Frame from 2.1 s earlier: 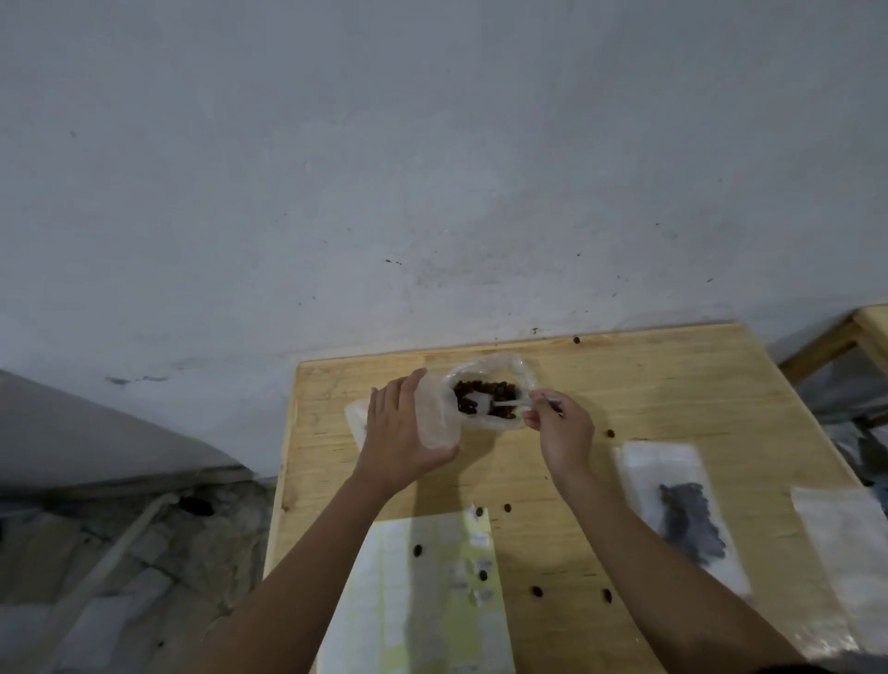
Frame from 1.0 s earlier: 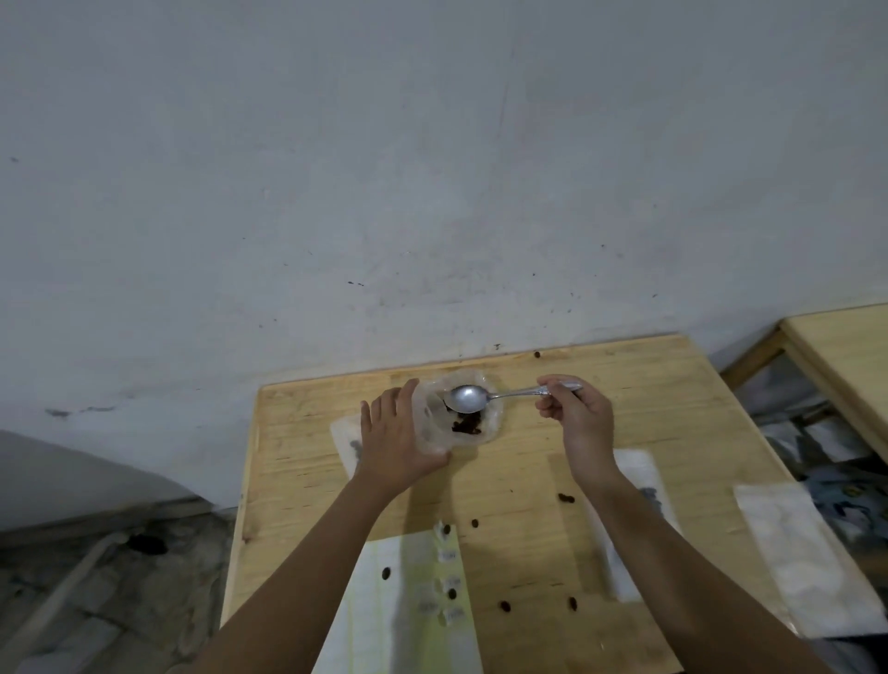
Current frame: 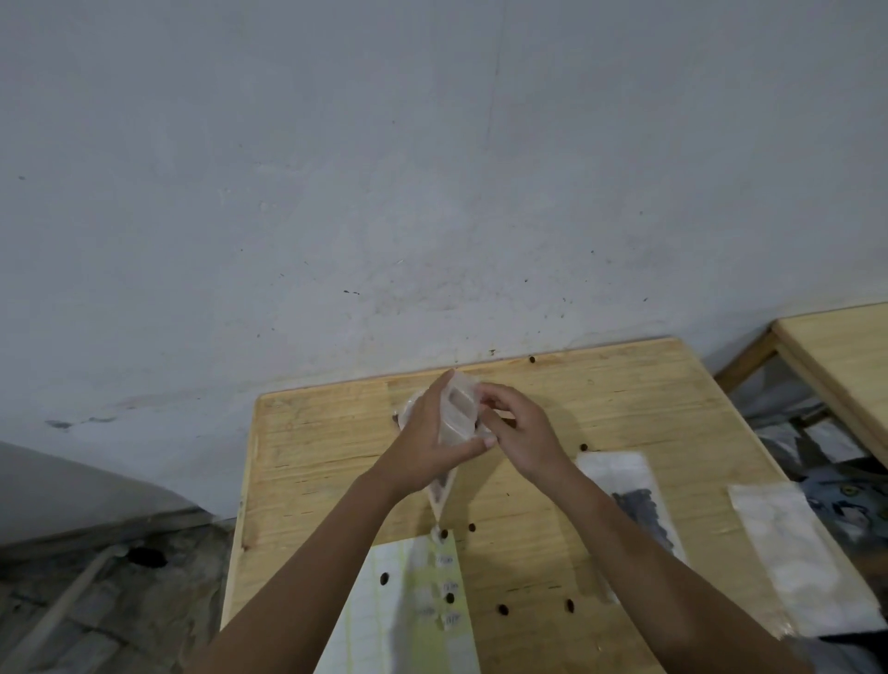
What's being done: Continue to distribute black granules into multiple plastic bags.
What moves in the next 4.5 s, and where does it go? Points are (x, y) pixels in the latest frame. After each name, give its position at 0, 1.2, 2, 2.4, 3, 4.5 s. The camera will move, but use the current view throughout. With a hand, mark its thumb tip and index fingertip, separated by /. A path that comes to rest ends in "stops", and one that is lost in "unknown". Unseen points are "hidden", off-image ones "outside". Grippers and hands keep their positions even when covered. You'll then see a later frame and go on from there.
translucent zip pouch: (451, 434) (495, 429) (576, 429) (665, 457) (647, 516) (640, 528)
translucent zip pouch: (802, 556) (802, 556) (802, 556) (802, 556) (802, 556) (781, 566)
left hand: (497, 435)/(462, 375) (500, 380)/(492, 358) (555, 374)/(560, 353) (625, 396)/(615, 359) (623, 499)/(590, 464) (766, 540)/(745, 498)
right hand: (480, 403)/(473, 386) (512, 379)/(523, 360) (595, 379)/(610, 367) (680, 399)/(681, 390) (655, 498)/(657, 470) (805, 546)/(816, 522)

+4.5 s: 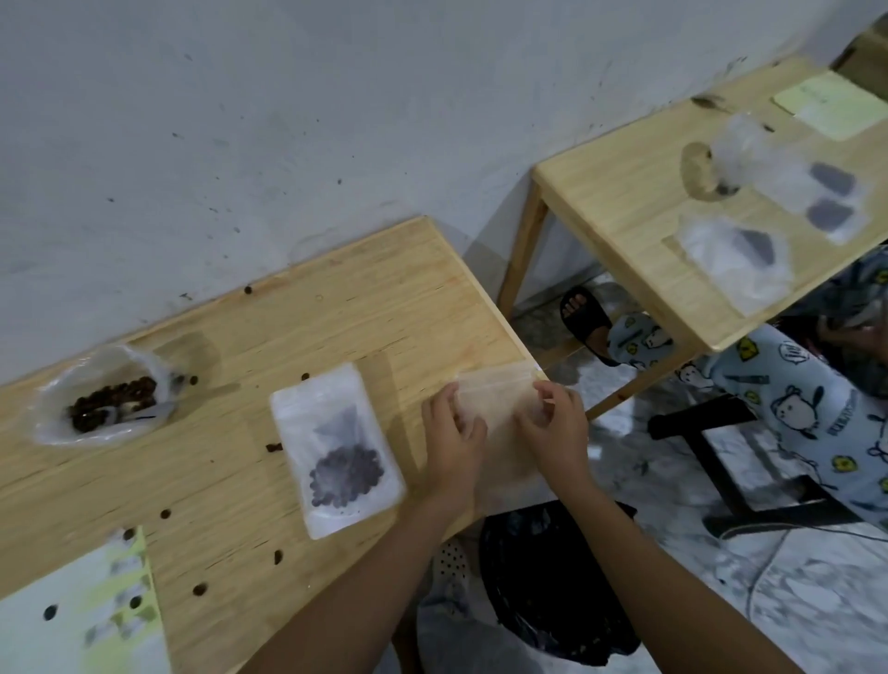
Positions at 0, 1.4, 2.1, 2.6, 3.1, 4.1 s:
translucent zip pouch: (502, 436) outside (57, 370) (89, 378) (24, 381) (2, 403)
left hand: (477, 419)/(459, 382) (13, 345)/outside (68, 338)/(60, 290) (44, 345)/(42, 317) (179, 414)/outside (127, 393)/(19, 325)
right hand: (519, 411)/(533, 382) outside (77, 308)/(31, 304) (149, 325)/(103, 324) (94, 313)/(65, 291) (55, 415)/(70, 340)

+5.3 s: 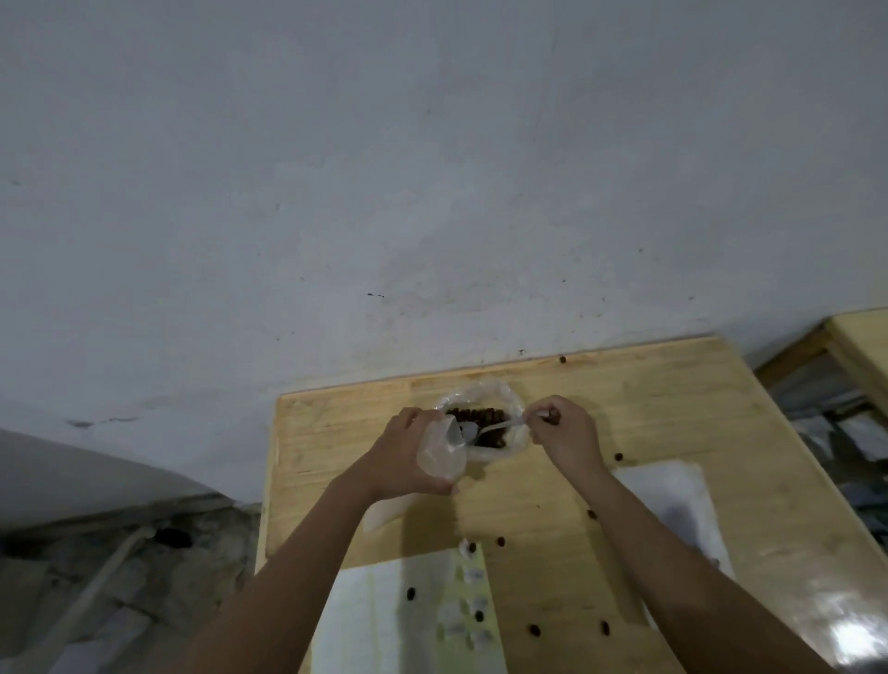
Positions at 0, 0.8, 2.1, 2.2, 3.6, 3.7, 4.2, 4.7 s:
metal spoon: (499, 425) (510, 399) (524, 424) (511, 429) (513, 432) (525, 426) (518, 422) (527, 417)
translucent zip pouch: (427, 461) (428, 448) (435, 465) (438, 466) (436, 484) (434, 484) (438, 477) (439, 488)
left hand: (460, 489)/(443, 410) (467, 469)/(442, 396) (482, 482)/(441, 406) (484, 484)/(443, 407) (479, 504)/(447, 420) (480, 501)/(439, 419) (487, 491)/(445, 413) (483, 506)/(452, 427)
right hand: (526, 411)/(526, 422) (537, 397)/(525, 390) (569, 409)/(556, 410) (549, 410)/(534, 415) (561, 427)/(548, 423) (575, 421)/(562, 417) (567, 404)/(548, 407) (563, 420)/(553, 414)

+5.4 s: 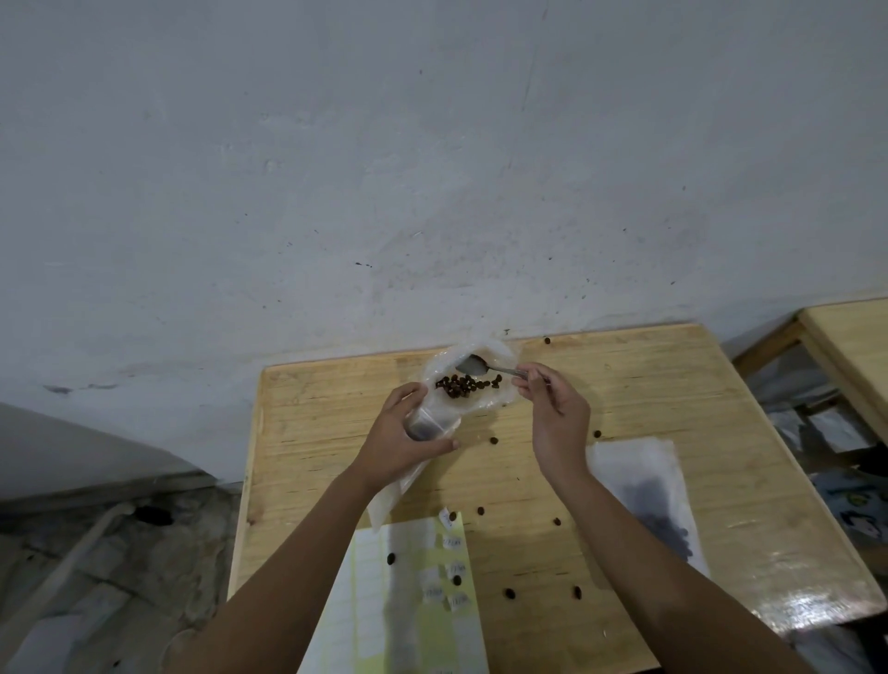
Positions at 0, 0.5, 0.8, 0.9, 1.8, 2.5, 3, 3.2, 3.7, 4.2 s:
metal spoon: (499, 371) (502, 378) (493, 406) (492, 407) (494, 402) (482, 408) (502, 396) (502, 388) (502, 396) (486, 409)
open clear plastic supply bag: (469, 377) (459, 374) (470, 392) (470, 392) (470, 392) (470, 392) (470, 392) (459, 384) (461, 385) (473, 397)
left hand: (458, 441)/(428, 385) (455, 428)/(423, 378) (466, 445)/(439, 383) (464, 445)/(440, 383) (457, 446)/(425, 390) (460, 464)/(429, 405) (455, 445)/(415, 394) (462, 433)/(411, 386) (472, 439)/(418, 390) (466, 448)/(432, 389)
right hand: (534, 373)/(519, 363) (535, 381)/(519, 375) (522, 407)/(511, 402) (516, 410)/(506, 404) (548, 388)/(530, 388) (519, 399)/(503, 398) (537, 396)/(523, 390) (522, 399)/(511, 383) (518, 408)/(506, 392) (520, 416)/(512, 410)

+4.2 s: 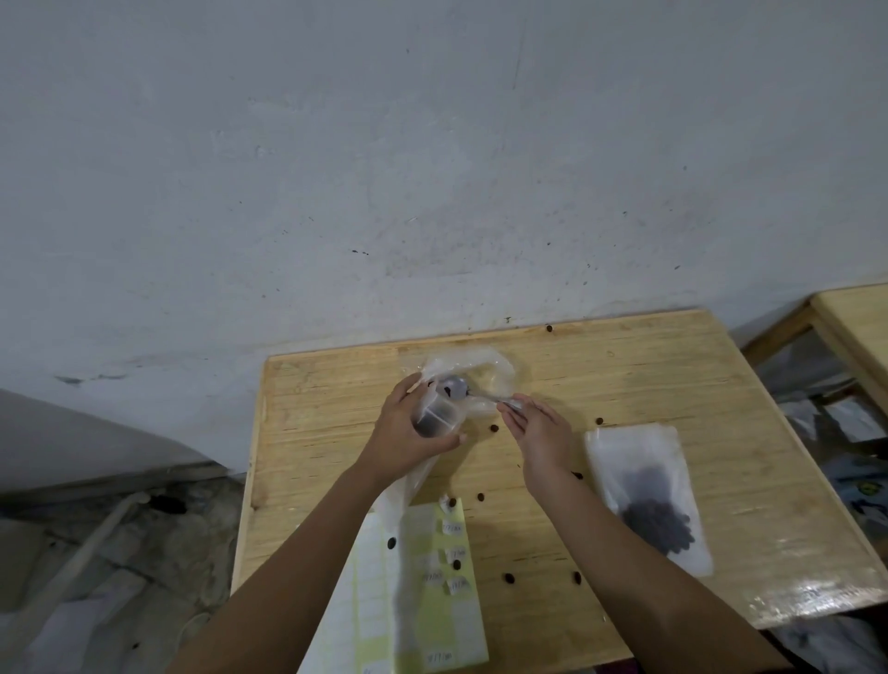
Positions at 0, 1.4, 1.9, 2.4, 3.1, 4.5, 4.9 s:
metal spoon: (486, 396) (500, 376) (485, 401) (481, 395) (483, 391) (537, 366) (534, 364)
translucent zip pouch: (427, 438) (414, 437) (418, 443) (410, 437) (411, 436) (401, 428) (399, 432)
left hand: (464, 434)/(432, 376) (453, 429)/(417, 375) (460, 446)/(434, 378) (453, 438)/(426, 375) (452, 434)/(419, 374) (440, 423)/(407, 366) (437, 421)/(400, 366)
right hand: (519, 402)/(511, 397) (558, 364)/(538, 363) (520, 410)/(507, 402) (516, 405)/(508, 400) (539, 381)/(523, 380) (541, 404)/(541, 393) (540, 406)/(537, 391)

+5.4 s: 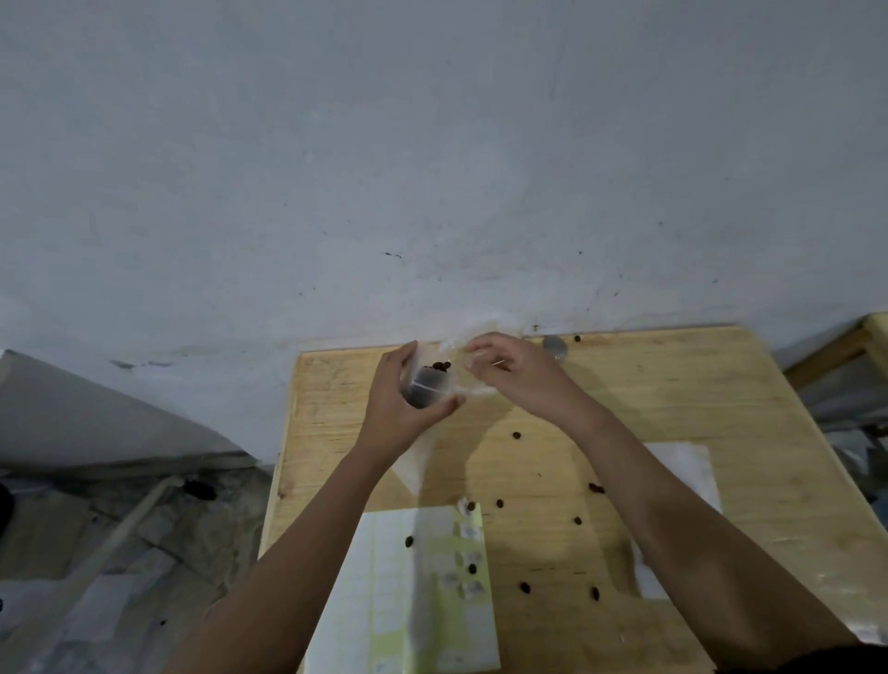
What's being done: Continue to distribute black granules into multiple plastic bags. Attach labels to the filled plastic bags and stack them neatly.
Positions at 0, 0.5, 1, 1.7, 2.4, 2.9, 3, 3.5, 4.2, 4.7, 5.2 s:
translucent zip pouch: (425, 411) (460, 372) (475, 364) (494, 377) (519, 398) (525, 474) (506, 488) (372, 485) (390, 458) (437, 437) (443, 437)
small white label sticker: (468, 509) (468, 509) (468, 509) (468, 509) (468, 509) hidden hidden hidden (477, 448) (455, 393) (442, 393)
left hand: (463, 398)/(417, 343) (446, 352)/(420, 317) (453, 314)/(448, 299) (495, 336)/(489, 309) (493, 355)/(493, 329) (509, 439)/(501, 416) (495, 452)/(489, 426) (357, 451)/(355, 436) (383, 420)/(383, 405) (430, 407)/(430, 375) (439, 407)/(436, 375)
right hand: (464, 360)/(460, 352) (492, 330)/(482, 329) (505, 315)/(511, 294) (506, 338)/(507, 334) (552, 368)/(555, 357) (535, 399)/(541, 390) (516, 405)/(521, 400) (468, 499)/(458, 492) (482, 445)/(482, 441) (448, 393)/(453, 383) (442, 391)/(448, 388)

